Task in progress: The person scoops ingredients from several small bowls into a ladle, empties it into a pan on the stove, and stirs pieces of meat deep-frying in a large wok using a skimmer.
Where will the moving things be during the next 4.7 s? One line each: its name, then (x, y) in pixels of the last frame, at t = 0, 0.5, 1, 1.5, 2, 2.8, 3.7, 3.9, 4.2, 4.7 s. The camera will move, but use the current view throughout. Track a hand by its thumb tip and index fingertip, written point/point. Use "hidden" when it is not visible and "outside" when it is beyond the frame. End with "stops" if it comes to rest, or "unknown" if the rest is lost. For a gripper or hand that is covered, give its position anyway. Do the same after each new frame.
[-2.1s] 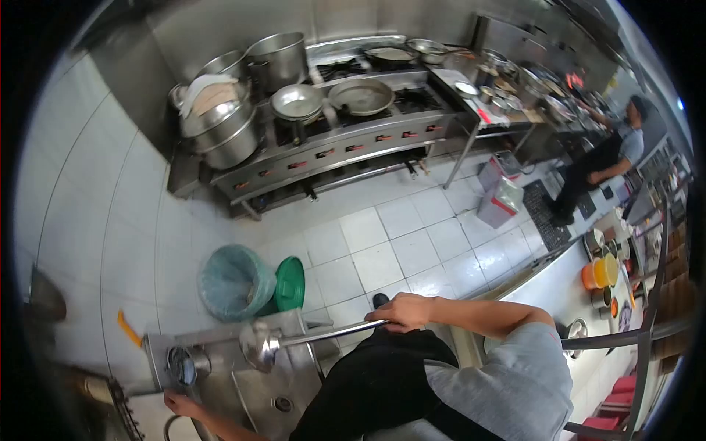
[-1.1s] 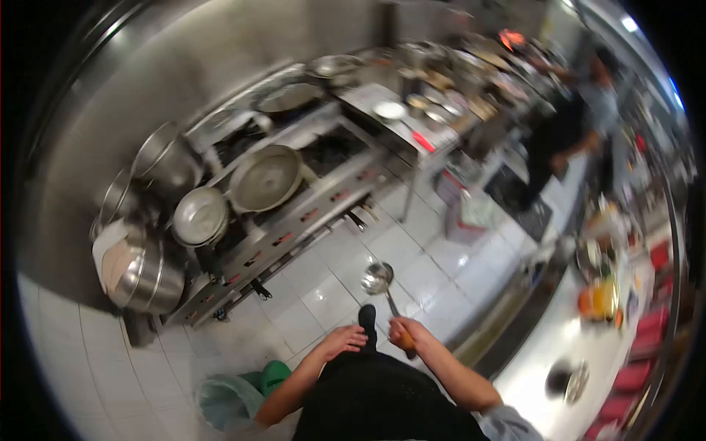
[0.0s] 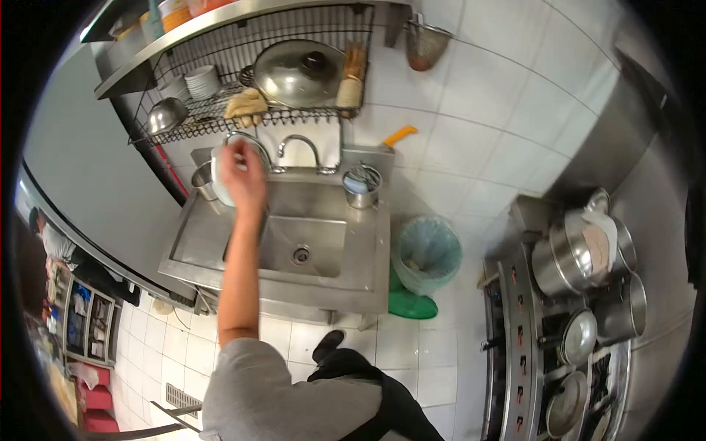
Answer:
long steel ladle with wooden handle: hidden hidden (388, 359) (391, 415) outside outside hidden hidden outside outside
small empty steel bowl: (167, 116) (169, 110) (164, 114) (157, 103) (502, 341) outside outside stops
left hand: (247, 148)/(245, 142) (168, 123)/(173, 94) (147, 104)/(147, 91) (155, 122)/(131, 117) (468, 328)/(475, 325) outside outside stops
right hand: (420, 371)/(420, 374) (378, 324)/(380, 330) (387, 349)/(388, 356) (379, 427)/(376, 433) outside outside unknown

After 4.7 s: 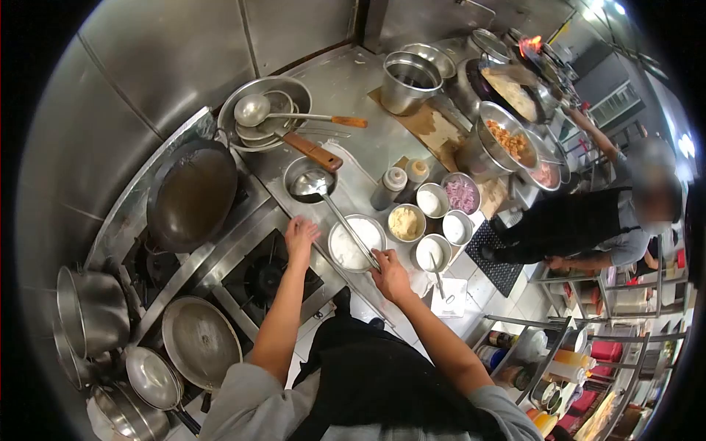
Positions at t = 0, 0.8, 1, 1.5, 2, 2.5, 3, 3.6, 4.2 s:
long steel ladle with wooden handle: (343, 220) (354, 238) stops
left hand: (304, 221)/(303, 216) (331, 323)/(333, 321) (350, 343)/(349, 343) (322, 377)/(314, 376) (345, 375)/(342, 376) (326, 377)/(323, 378) (295, 392)/(292, 391) (302, 388)/(300, 389) (295, 395)/(295, 394)
right hand: (374, 271)/(377, 252) (456, 343)/(455, 336) (458, 358)/(457, 355) (446, 371)/(443, 372) (452, 353)/(449, 352) (438, 366)/(437, 371) (416, 373)/(415, 372) (417, 363)/(420, 352) (430, 332)/(430, 330)

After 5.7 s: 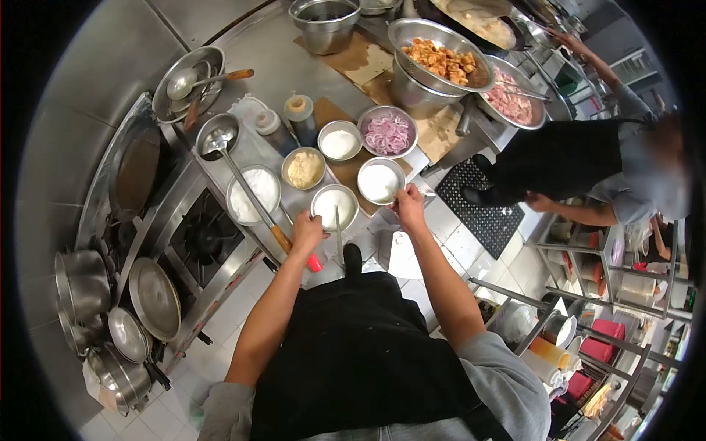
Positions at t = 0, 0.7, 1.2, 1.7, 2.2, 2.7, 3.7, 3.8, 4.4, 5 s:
left hand: (319, 216)/(320, 218) (296, 183)/(295, 191) (293, 189)/(294, 193) (297, 191)/(296, 195) (274, 210)/(272, 203) (261, 272)/(265, 268) (249, 341)/(252, 342) (252, 357)/(255, 365) (248, 354)/(251, 355) (248, 349)/(247, 348)
right hand: (397, 191)/(401, 192) (360, 142)/(370, 136) (357, 150)/(367, 141) (357, 142)/(366, 129) (299, 126)/(297, 94) (296, 122)/(302, 86) (253, 330)/(252, 324) (238, 344)/(233, 336) (248, 348)/(249, 338) (312, 285)/(316, 277)

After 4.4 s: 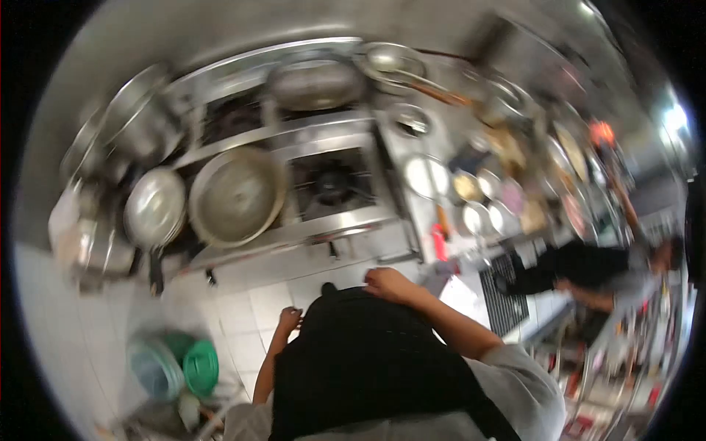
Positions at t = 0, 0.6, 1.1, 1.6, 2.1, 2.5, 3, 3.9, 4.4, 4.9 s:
long steel ladle with wooden handle: (430, 176) (430, 176) (430, 176) (430, 176) (430, 176) (430, 176) (430, 176) (430, 176) (429, 176) (408, 167)
red long-neck lighter: (438, 240) (438, 240) (448, 249) (411, 325) (284, 256) (268, 237) (272, 242) (447, 252) stops
left hand: (302, 310)/(301, 313) (295, 307)/(292, 306) (293, 292)/(294, 299) (249, 256)/(251, 255) (253, 273)/(256, 275) (236, 354)/(236, 357) (230, 324)/(229, 327) (377, 246)/(376, 250) (443, 206)/(437, 208) (430, 179)/(425, 180)
right hand: (367, 289)/(370, 282) (455, 260)/(457, 256) (445, 250)/(453, 246) (410, 338)/(412, 328) (285, 260)/(287, 258) (268, 238)/(272, 241) (274, 247)/(275, 249) (443, 258)/(454, 252) (449, 230)/(447, 229) (438, 238)/(438, 231)

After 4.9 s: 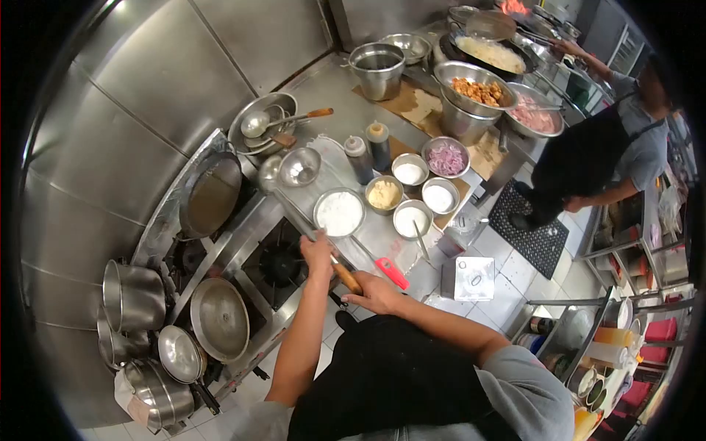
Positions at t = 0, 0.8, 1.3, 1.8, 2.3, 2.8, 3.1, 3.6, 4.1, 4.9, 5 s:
long steel ladle with wooden handle: (307, 226) (321, 293) (346, 311) (351, 306) (358, 303) (355, 308) (351, 304) (355, 295) stops
long metal spoon: (420, 239) (439, 219) (437, 231) (447, 232) (426, 232) (414, 211) (418, 205) (436, 208) (438, 226) stops
left hand: (323, 230)/(319, 233) (320, 325)/(336, 330) (348, 331)/(357, 329) (352, 321)/(360, 318) (360, 316)/(368, 313) (355, 319)/(363, 316) (352, 315)/(359, 312) (356, 304)/(364, 301) (357, 310)/(364, 307) (355, 305)/(363, 301) (354, 303)/(362, 303)
right hand: (349, 292)/(352, 279) (437, 218)/(434, 218) (449, 232)/(441, 232) (467, 233)/(456, 232) (454, 232)/(442, 232) (404, 208)/(401, 206) (421, 196)/(413, 199) (445, 208)/(437, 209) (456, 226)/(446, 226) stops

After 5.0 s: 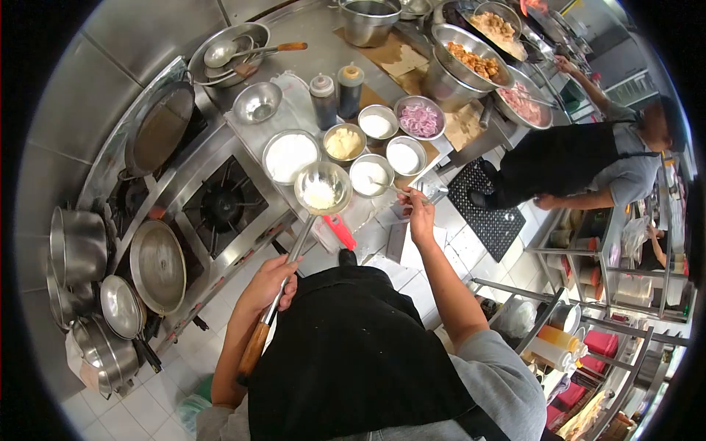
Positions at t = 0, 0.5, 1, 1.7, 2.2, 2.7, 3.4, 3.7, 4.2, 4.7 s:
long steel ladle with wooden handle: (295, 251) (293, 251) (285, 254) (299, 240) (314, 244) (325, 238) (328, 231) (337, 222) (329, 219) (336, 212)
long metal spoon: (397, 190) (379, 162) (380, 159) (417, 154) (430, 175) (441, 172) (428, 173) (434, 164) (428, 174) (443, 159)
left hand: (295, 263)/(304, 263) (292, 267)/(302, 261) (285, 270)/(295, 265) (296, 257)/(306, 251) (306, 268)/(317, 263) (320, 257)/(331, 254) (331, 243)/(326, 252) (341, 231)/(340, 237) (331, 231)/(326, 240) (336, 221)/(334, 230)
right hand: (415, 191)/(404, 190) (389, 167)/(384, 163) (383, 153)/(372, 156) (432, 165)/(424, 160) (435, 178)/(430, 176) (458, 178)/(446, 174) (445, 178)/(436, 175) (460, 171)/(448, 168) (444, 178)/(436, 175) (458, 167)/(450, 163)

